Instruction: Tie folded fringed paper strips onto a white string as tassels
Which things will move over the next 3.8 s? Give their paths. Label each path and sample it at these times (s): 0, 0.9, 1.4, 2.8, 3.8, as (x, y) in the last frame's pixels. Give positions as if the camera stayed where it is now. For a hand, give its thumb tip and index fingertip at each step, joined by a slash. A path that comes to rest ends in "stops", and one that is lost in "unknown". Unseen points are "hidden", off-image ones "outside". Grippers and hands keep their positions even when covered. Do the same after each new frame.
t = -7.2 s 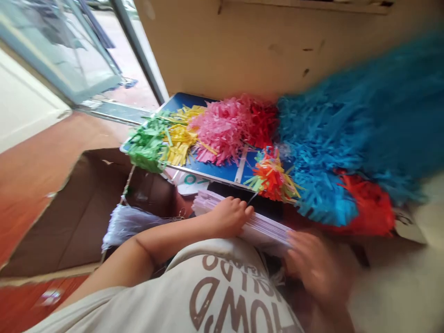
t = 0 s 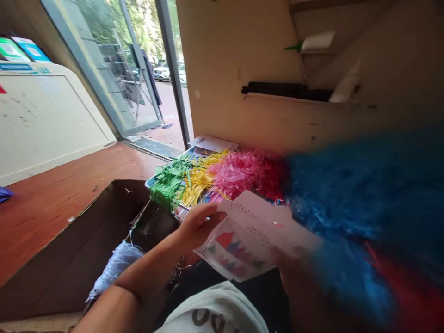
white printed packaging card with hang slot: (248, 237) (257, 273) (257, 268) (263, 280) (259, 287)
left hand: (223, 215)/(226, 219) (268, 241)/(268, 236) (262, 235)/(264, 231) (260, 255)/(258, 252) (263, 257)/(264, 248)

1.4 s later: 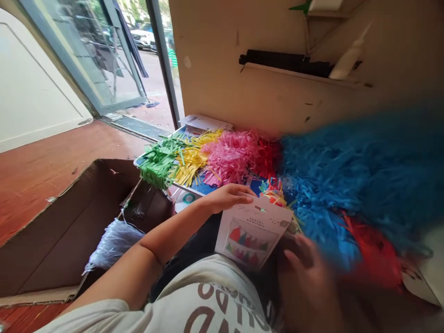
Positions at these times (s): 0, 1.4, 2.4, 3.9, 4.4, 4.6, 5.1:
white printed packaging card with hang slot: (251, 231) (255, 242) (252, 247) (249, 265) (259, 270) (259, 273) (264, 257)
left hand: (257, 203)/(258, 201) (254, 221)/(252, 220) (257, 223)/(257, 216) (247, 257)/(236, 258) (258, 255)/(249, 253) (255, 244)/(246, 246) (268, 250)/(259, 248)
right hand: (284, 255)/(286, 242) (273, 231)/(271, 228) (256, 238)/(260, 230) (262, 272)/(253, 270) (283, 252)/(273, 254) (318, 276)/(315, 276) (264, 270)/(287, 248)

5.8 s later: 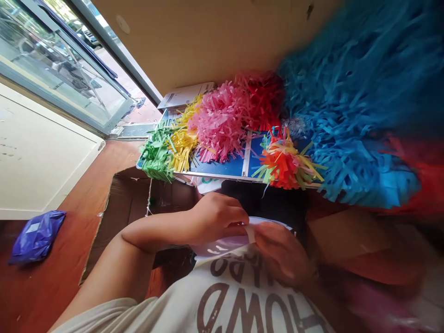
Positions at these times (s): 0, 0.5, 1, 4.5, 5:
white printed packaging card with hang slot: (239, 238) (224, 244) (228, 240) (254, 222) (247, 226)
left hand: (251, 230)/(244, 226) (248, 237)/(236, 230) (241, 232)/(240, 233) (245, 216)/(243, 214) (226, 217)/(232, 210)
right hand: (259, 243)/(253, 240) (248, 250)/(252, 248) (248, 244)/(251, 244) unknown

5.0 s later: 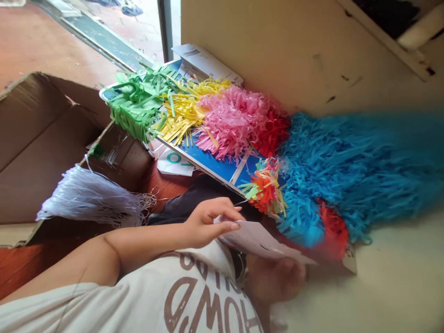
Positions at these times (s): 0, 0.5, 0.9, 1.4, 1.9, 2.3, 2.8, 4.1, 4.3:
white printed packaging card with hang slot: (264, 242) (282, 252) (252, 207) (234, 182) (233, 177) (231, 178) (236, 169) (313, 170) (321, 188)
left hand: (242, 226)/(246, 220) (226, 272)/(241, 265) (218, 221)/(219, 209) (211, 212)/(203, 213) (224, 214)/(221, 212) (223, 212)/(223, 210) (220, 220)/(213, 216) (241, 217)/(237, 210) (249, 216)/(247, 210)

